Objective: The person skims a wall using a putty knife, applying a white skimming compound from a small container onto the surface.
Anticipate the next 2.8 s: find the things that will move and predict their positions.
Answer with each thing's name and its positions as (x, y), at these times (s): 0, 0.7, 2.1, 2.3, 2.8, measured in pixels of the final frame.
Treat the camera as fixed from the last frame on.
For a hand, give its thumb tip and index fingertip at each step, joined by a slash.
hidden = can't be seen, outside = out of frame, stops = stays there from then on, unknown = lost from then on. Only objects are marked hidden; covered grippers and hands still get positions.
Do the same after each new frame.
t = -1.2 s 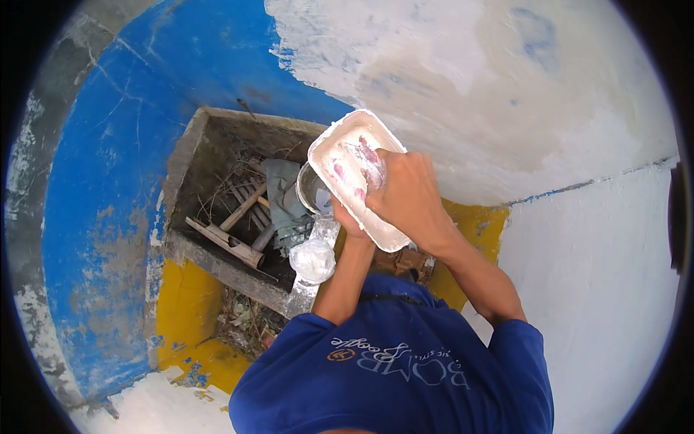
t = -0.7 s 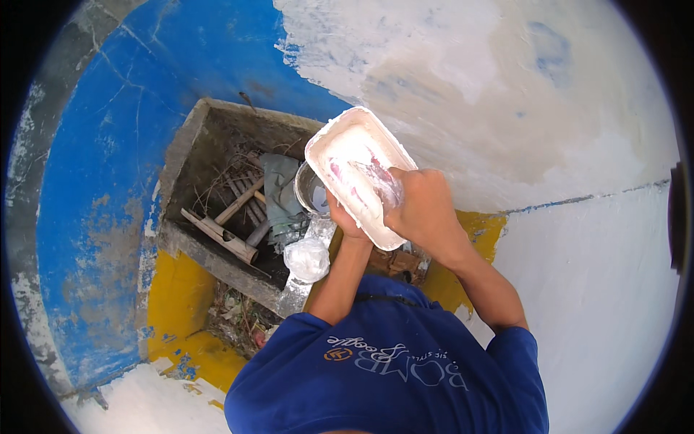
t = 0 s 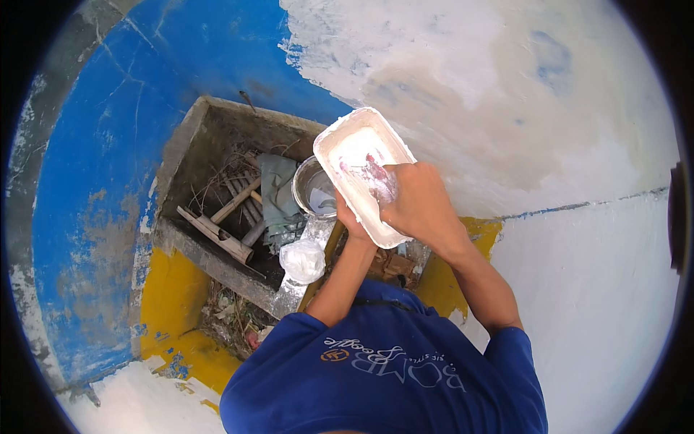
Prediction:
rectangular tub of white compound: (369, 176) (379, 180) (380, 173) (390, 183) (426, 213)
compound-coated putty knife: (375, 179) (378, 161) (395, 176) (406, 180) (459, 227)
left hand: (335, 184)/(355, 156) (345, 182)/(372, 157) (342, 182)/(370, 155) (355, 188)/(386, 165) (392, 199)/(424, 187)
right hand: (393, 197)/(393, 178) (392, 185)/(394, 169) (408, 200)/(405, 179) (416, 197)/(418, 184) (464, 225)/(466, 220)

